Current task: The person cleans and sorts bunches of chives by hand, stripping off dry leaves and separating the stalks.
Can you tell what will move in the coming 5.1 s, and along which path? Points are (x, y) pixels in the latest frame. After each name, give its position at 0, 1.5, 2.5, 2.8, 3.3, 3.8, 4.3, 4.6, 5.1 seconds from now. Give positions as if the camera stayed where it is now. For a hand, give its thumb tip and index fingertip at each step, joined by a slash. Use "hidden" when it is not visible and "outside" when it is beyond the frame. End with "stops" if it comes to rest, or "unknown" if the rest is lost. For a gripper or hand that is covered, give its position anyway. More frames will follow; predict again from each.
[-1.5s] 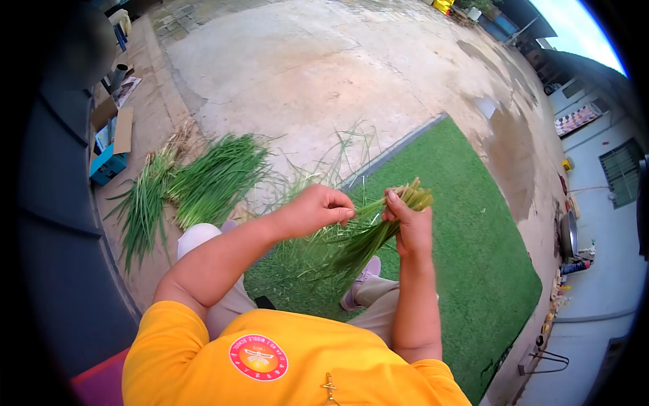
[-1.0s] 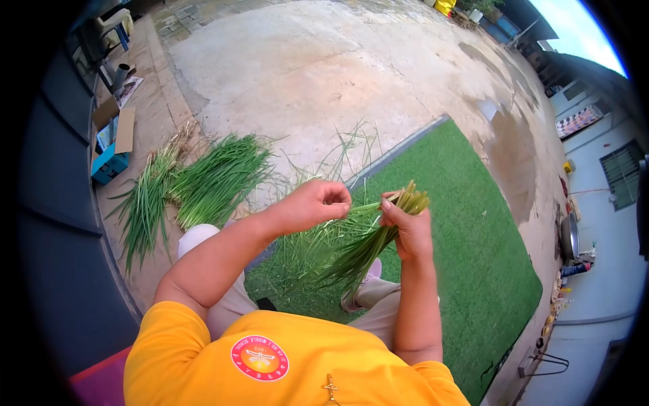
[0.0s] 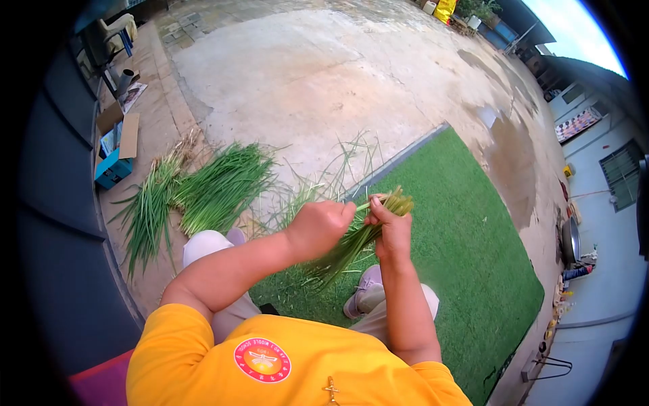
bunch of green chives: (363, 233) (402, 215) (406, 209) (401, 206) (402, 209) (403, 213) (397, 207) (402, 206) (404, 211)
left hand: (340, 220)/(347, 211) (299, 169)/(305, 172) (337, 199)/(331, 204) (316, 181)/(323, 178) (343, 211)/(345, 206) (347, 208)/(341, 207) (286, 143)/(288, 136) (339, 204)/(339, 195) (337, 193)/(335, 191)
right hand: (373, 199)/(375, 197) (481, 203)/(474, 202) stops

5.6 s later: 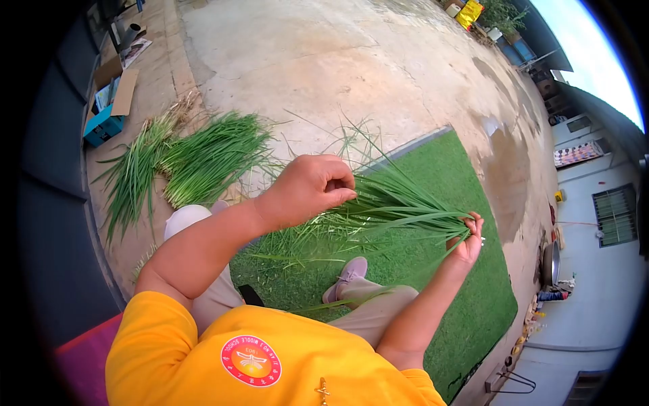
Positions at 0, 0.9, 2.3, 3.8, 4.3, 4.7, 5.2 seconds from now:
bunch of green chives: (406, 208) (397, 213) (394, 209) (405, 211) (406, 214) (407, 214) (388, 215)
left hand: (351, 193)/(347, 187) (342, 186)/(340, 183) (369, 227)/(376, 217) (349, 196)/(354, 186) (352, 196)/(359, 189) (352, 206)/(358, 197) (326, 157)/(327, 156)
right hand: (483, 218)/(478, 219) (470, 208)/(464, 208) (470, 209)/(464, 208) (482, 215)/(476, 215) (482, 218)/(477, 219) (482, 217)/(477, 218) (480, 214)/(474, 214)

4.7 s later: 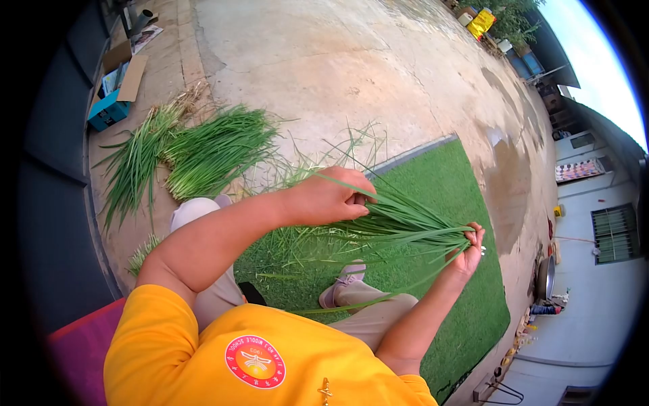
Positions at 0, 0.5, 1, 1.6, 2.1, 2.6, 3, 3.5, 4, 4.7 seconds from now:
bunch of green chives: (411, 220) (392, 220) (402, 212) (401, 214) (404, 216) (405, 216) (403, 214) (400, 217) (401, 216) (404, 206)
left hand: (362, 210)/(368, 202) (338, 159)/(339, 158) (280, 90)/(277, 88) (305, 188)/(303, 189) (335, 198)/(326, 203) (285, 165)/(288, 165) (319, 170)/(334, 156) (332, 191)/(343, 185) (326, 174)/(335, 174) (274, 131)/(287, 120)
right hand: (484, 229)/(480, 229) (483, 225)/(477, 225) (490, 230)/(487, 234) (491, 232)/(487, 234) (492, 234)/(488, 236) (493, 237)/(489, 239) (493, 234)/(488, 236) stops

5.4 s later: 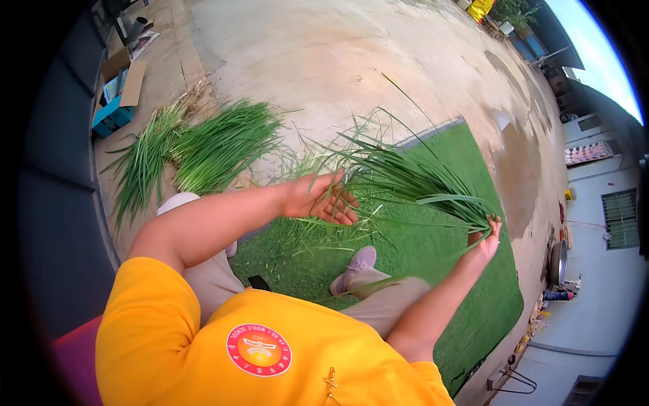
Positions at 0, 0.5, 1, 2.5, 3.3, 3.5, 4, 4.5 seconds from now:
bunch of green chives: (421, 186) (423, 188) (424, 194) (434, 197) (431, 204) (445, 206) (440, 238) (435, 247)
left hand: (344, 171)/(355, 205) (360, 196)/(370, 217) (358, 234)/(347, 243) (274, 128)/(277, 109) (317, 183)/(323, 192) (296, 178)/(293, 184) (326, 153)/(327, 148) (349, 185)/(349, 208)
right hand: (498, 220)/(499, 219) (498, 221)/(497, 220) (497, 219)/(497, 218) (511, 226)/(504, 223) (511, 229)/(506, 229) (510, 236)/(507, 237) (524, 235)/(518, 242) (526, 233)/(519, 241)

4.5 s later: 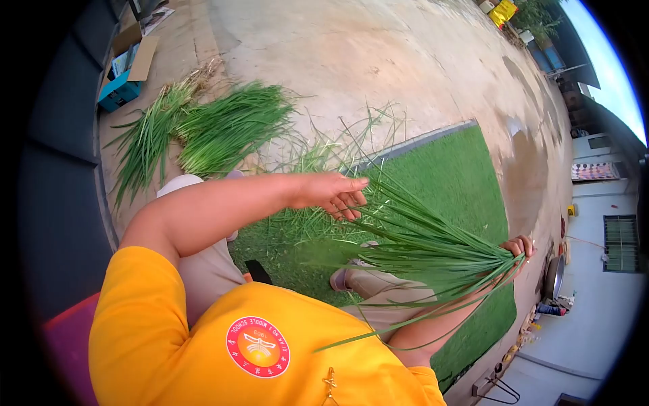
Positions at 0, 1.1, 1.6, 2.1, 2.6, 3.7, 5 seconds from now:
bunch of green chives: (444, 252) (431, 257) (437, 257) (435, 253) (439, 251) (440, 250) (438, 234)
left hand: (366, 182)/(363, 205) (344, 216)/(345, 212) (351, 212)/(362, 210) (355, 203)/(368, 198) (361, 164)/(364, 165) (357, 198)/(360, 208) (346, 111)/(348, 97)
right hand: (535, 249)/(527, 256) (528, 231)/(523, 233) (532, 240)/(528, 243) (531, 237)/(525, 242) (531, 240)/(526, 245) (530, 241)/(525, 246) (520, 228)/(515, 224)

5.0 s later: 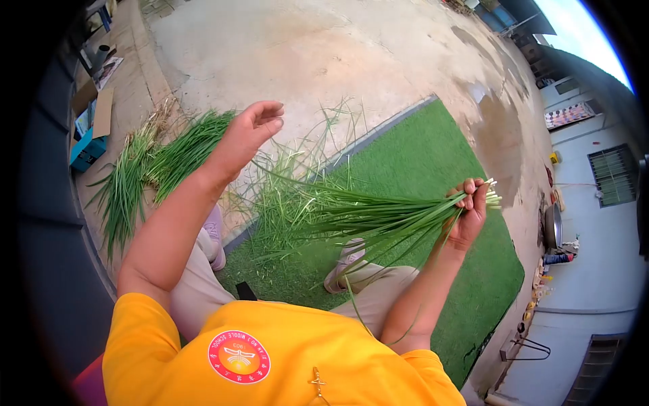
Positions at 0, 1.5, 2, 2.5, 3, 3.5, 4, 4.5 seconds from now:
bunch of green chives: (406, 215) (173, 297) (159, 288) stops
bunch of untrimmed chives: hidden hidden hidden (205, 175) (205, 175) (210, 177) (190, 161) (177, 141)
left hand: (280, 121)/(282, 108) (162, 311)/(157, 312) (162, 262)/(158, 258) (166, 203)/(161, 194) (174, 207)/(170, 200) (188, 214)/(182, 208) (167, 188)/(164, 183) (135, 157)/(136, 150)
right hand: (490, 188)/(483, 186) (371, 183)/(360, 191) (422, 182)/(410, 184) (401, 173)/(385, 179) (399, 177)/(389, 180) (398, 180)/(389, 181) (385, 192)/(388, 189) (384, 196)/(377, 199)

